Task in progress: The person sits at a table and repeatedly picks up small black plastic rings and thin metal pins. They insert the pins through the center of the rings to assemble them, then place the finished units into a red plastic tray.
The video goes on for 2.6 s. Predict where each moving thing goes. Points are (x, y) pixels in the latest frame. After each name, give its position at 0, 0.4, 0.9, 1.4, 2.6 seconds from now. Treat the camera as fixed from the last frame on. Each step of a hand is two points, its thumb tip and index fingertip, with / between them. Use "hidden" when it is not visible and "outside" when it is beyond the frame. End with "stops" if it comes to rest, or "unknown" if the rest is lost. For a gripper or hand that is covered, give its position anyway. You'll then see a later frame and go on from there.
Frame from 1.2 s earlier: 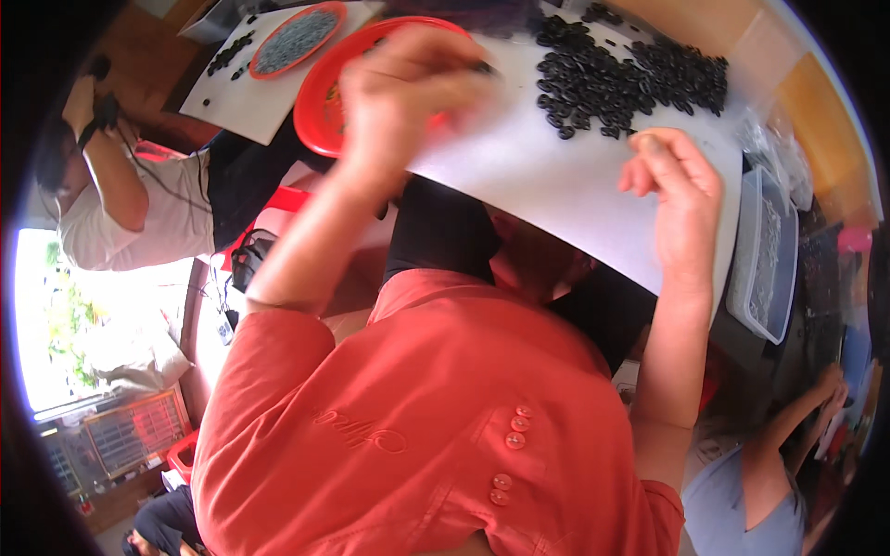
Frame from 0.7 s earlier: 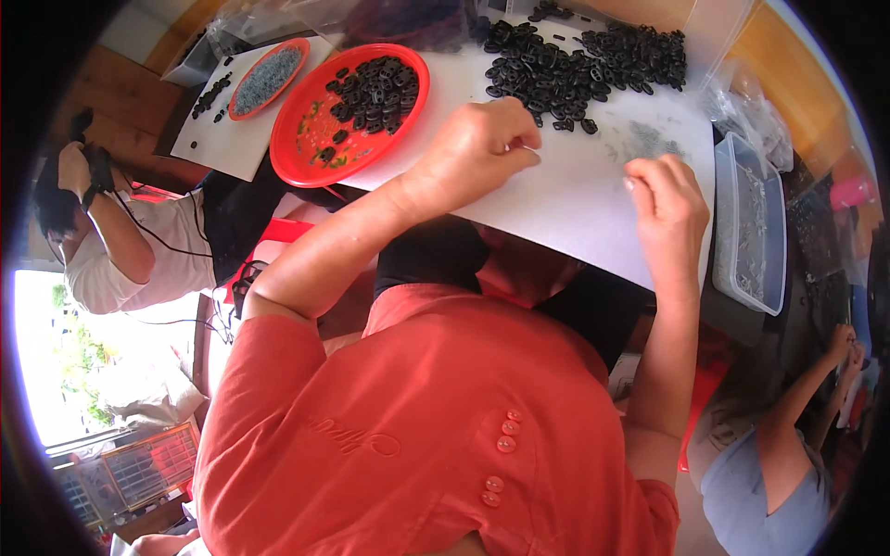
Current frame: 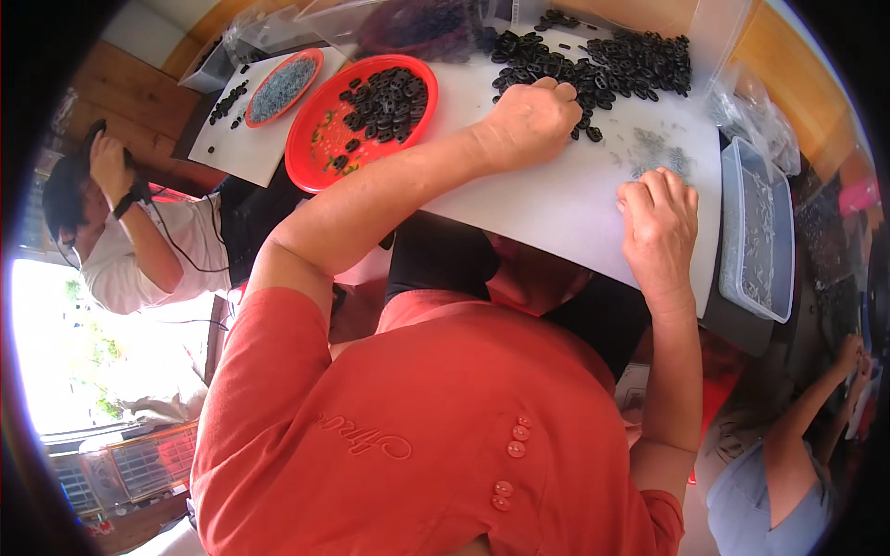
black plastic ring: hidden hidden (586, 138) (586, 148) (566, 167)
left hand: (562, 131)/(560, 124) (560, 138)/(558, 131) (578, 141)/(577, 135) (588, 147)/(583, 142) (560, 170)/(562, 172)
right hand: (630, 201)/(630, 198) (627, 201)/(630, 198) (631, 200)/(636, 198) (637, 194)/(641, 190) (580, 167)/(582, 164)

